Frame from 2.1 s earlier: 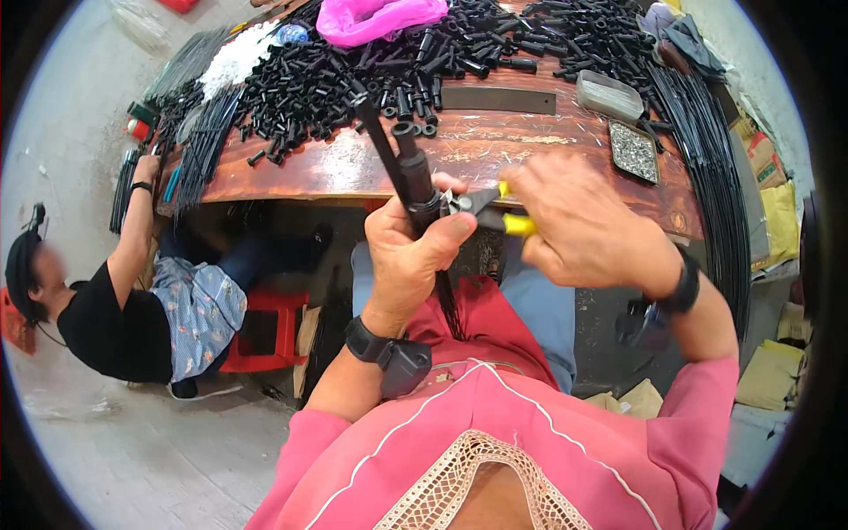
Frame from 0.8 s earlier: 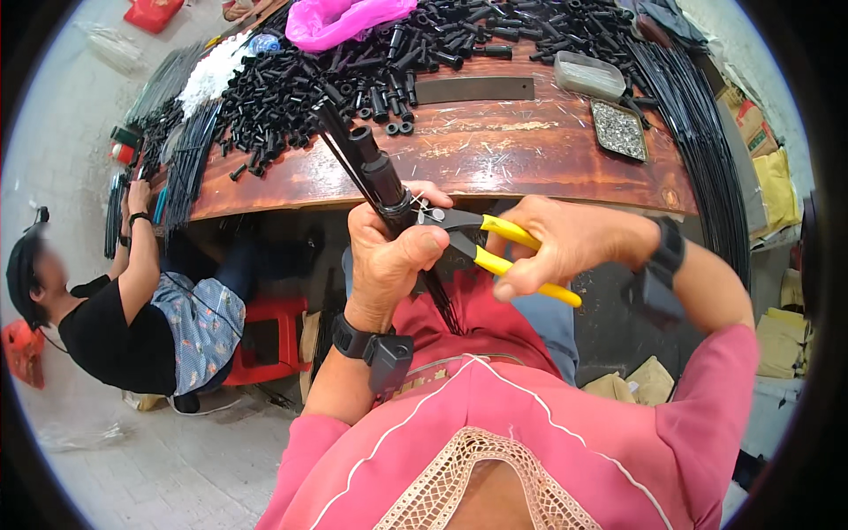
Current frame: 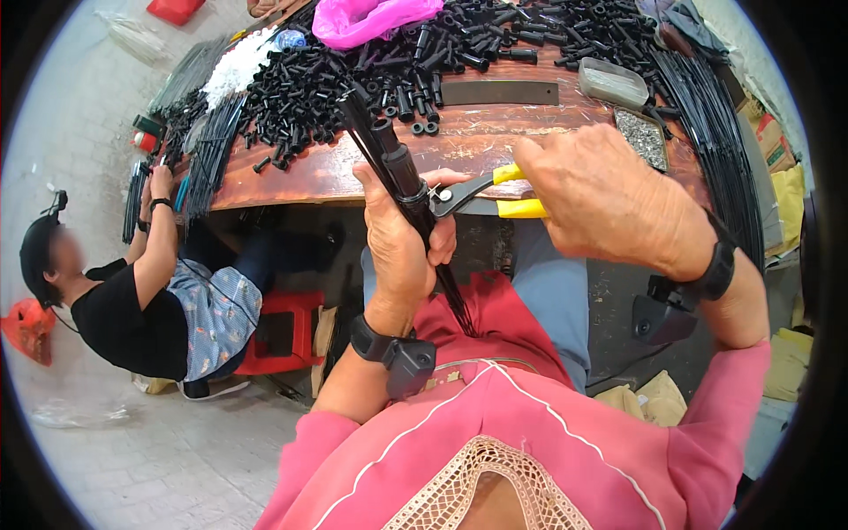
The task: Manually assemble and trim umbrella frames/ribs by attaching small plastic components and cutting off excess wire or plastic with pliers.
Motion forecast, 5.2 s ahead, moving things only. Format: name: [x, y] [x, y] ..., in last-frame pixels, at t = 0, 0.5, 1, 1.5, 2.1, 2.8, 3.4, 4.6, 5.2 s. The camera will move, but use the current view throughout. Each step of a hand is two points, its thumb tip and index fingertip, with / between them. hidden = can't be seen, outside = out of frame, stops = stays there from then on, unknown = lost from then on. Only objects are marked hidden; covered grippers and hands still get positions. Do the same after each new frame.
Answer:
black umbrella rib bundle: [417, 212] [391, 212] [387, 213] [378, 213] [384, 222] [413, 227] [407, 237] [398, 219] [391, 214]
yellow-handled pliers: [504, 192] [470, 205] [460, 182] [441, 203] [470, 180] [508, 245] [512, 255] [483, 207] [473, 193]
left hand: [349, 170]/[464, 181] [317, 177]/[417, 154] [314, 180]/[415, 156] [310, 179]/[396, 159] [305, 204]/[394, 154] [451, 244]/[445, 174] [441, 240]/[447, 183] [325, 185]/[439, 178] [318, 183]/[426, 168]
right hand: [549, 194]/[545, 171] [499, 234]/[500, 208] [500, 193]/[479, 131] [470, 224]/[465, 161] [495, 183]/[472, 147] [537, 292]/[511, 264] [546, 317]/[522, 286] [531, 237]/[502, 179] [526, 202]/[502, 147]

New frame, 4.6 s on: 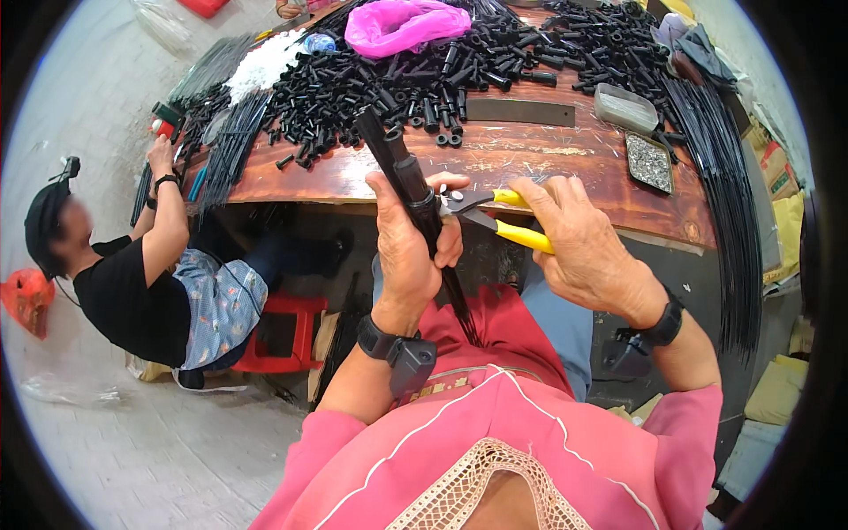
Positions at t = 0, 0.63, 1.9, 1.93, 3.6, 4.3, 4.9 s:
black umbrella rib bundle: [425, 219] [418, 214] [419, 208] [420, 207] [421, 183] [392, 187] [402, 184]
yellow-handled pliers: [504, 215] [495, 201] [598, 145] [616, 141] [644, 135] [653, 132] [667, 137]
left hand: [360, 179]/[465, 184] [352, 177]/[452, 174] [363, 167]/[444, 161] [366, 166]/[447, 161] [375, 174]/[450, 176] [347, 187]/[423, 179] [355, 181]/[434, 177]
right hand: [546, 245]/[523, 189] [542, 213]/[525, 159] [589, 177]/[593, 163] [611, 169]/[614, 158] [659, 160]/[654, 150] stops

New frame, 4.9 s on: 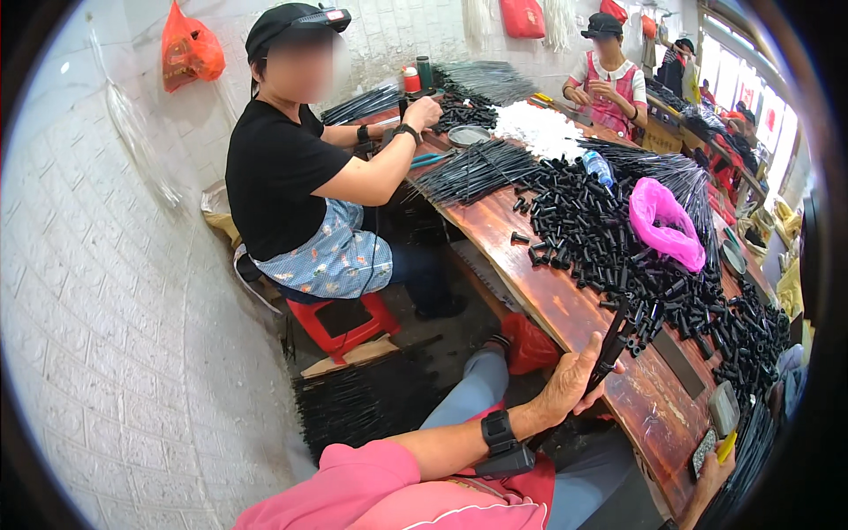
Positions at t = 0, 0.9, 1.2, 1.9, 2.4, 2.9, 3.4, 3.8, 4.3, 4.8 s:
black umbrella rib bundle: [606, 360] [601, 361] [601, 361] [603, 366] [605, 369] [595, 370] [589, 379] [591, 386] [601, 389] [601, 394]
yellow-handled pliers: [726, 444] [693, 426] [692, 427] [692, 427] [698, 437] [692, 410] [669, 398] [676, 388] [683, 387] [668, 401]
right hand: [712, 453]/[717, 445] [668, 418]/[682, 408] [672, 417]/[681, 411] [672, 418]/[682, 412] [673, 428]/[683, 422] [657, 408]/[665, 397] [627, 400]/[630, 387] [627, 407]/[633, 391] [637, 400]/[641, 386] [628, 393]/[640, 381]

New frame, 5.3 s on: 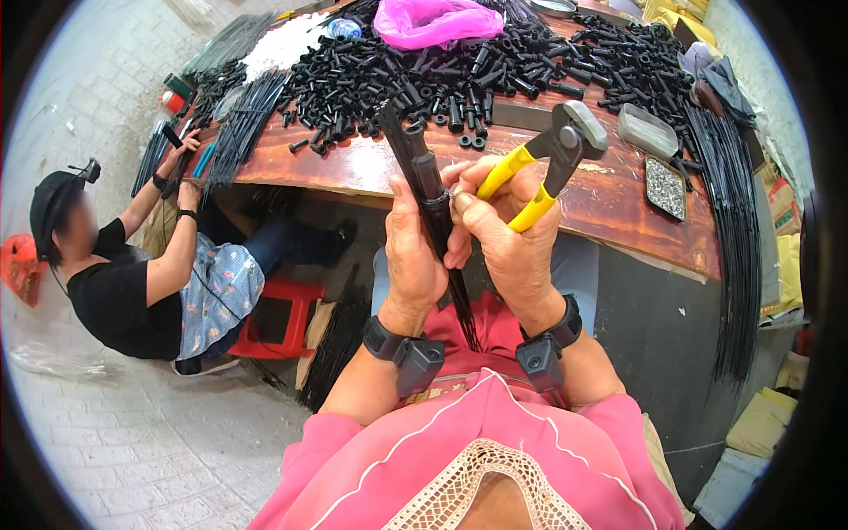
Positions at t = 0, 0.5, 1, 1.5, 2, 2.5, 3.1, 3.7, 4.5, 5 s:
black umbrella rib bundle: [437, 219] [437, 222] [436, 226] [425, 222] [427, 223] [427, 221] [425, 217] [427, 220] [408, 223] [397, 215]
yellow-handled pliers: [533, 175] [536, 174] [537, 176] [527, 228] [509, 222] [507, 212] [499, 214] [515, 206] [604, 180] [610, 185]
right hand: [464, 200]/[463, 182] [467, 203]/[466, 183] [461, 209]/[466, 192] [526, 246]/[539, 234] [540, 241]/[533, 205] [558, 228]/[537, 173] [533, 231]/[532, 194] [552, 212]/[559, 195] [600, 200]/[618, 178] outside

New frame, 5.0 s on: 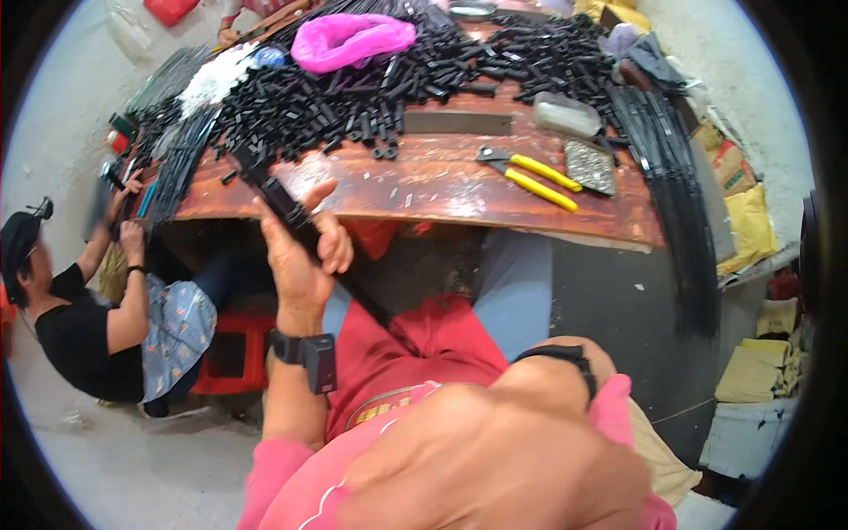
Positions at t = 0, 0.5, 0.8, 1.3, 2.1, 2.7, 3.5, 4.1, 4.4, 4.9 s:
black umbrella rib bundle: [305, 236] [311, 255] [306, 266] [311, 248] [318, 237] [328, 234] [305, 240] [312, 230] [318, 238] [284, 231]
left hand: [251, 207]/[329, 180] [250, 220]/[327, 192] [245, 229]/[330, 203] [253, 213]/[336, 194] [264, 206]/[352, 195] [269, 206]/[356, 197] [252, 219]/[342, 200] [256, 209]/[347, 200] [261, 209]/[352, 206] [216, 194]/[299, 184]

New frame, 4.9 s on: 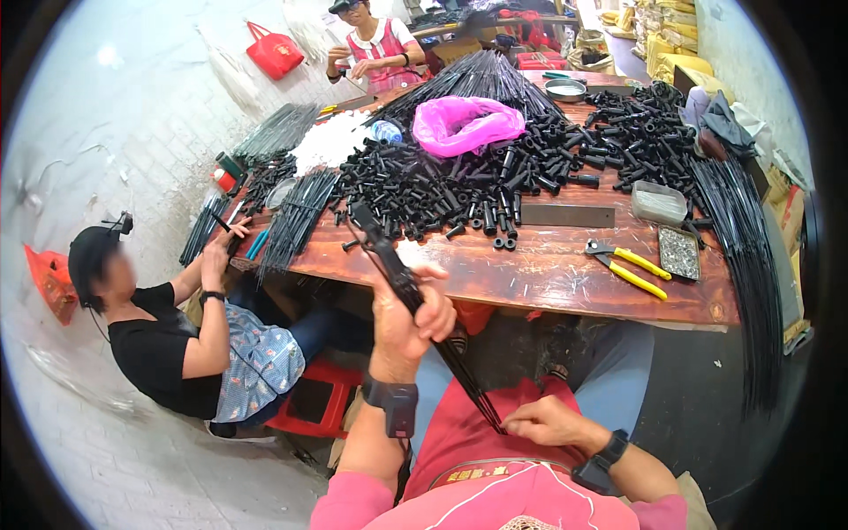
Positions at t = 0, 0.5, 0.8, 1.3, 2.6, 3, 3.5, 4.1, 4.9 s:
black umbrella rib bundle: [420, 307] [386, 356] [504, 411] [572, 308] [519, 304] [512, 310] [500, 310] [486, 315] [489, 308]
left hand: [357, 264]/[439, 268] [236, 290]/[258, 281] [408, 316]/[438, 308] [503, 350]/[516, 358] [512, 249]/[532, 247] [461, 239]/[523, 263] [438, 235]/[499, 218] [441, 221]/[463, 220] [431, 220]/[455, 232]
right hand: [514, 423]/[507, 420] [495, 418]/[491, 387] [483, 452]/[475, 418] [532, 374]/[536, 374] [528, 207]/[516, 215] [516, 230]/[502, 231] [506, 247]/[492, 235] [465, 257]/[480, 251] [475, 255]/[494, 249]

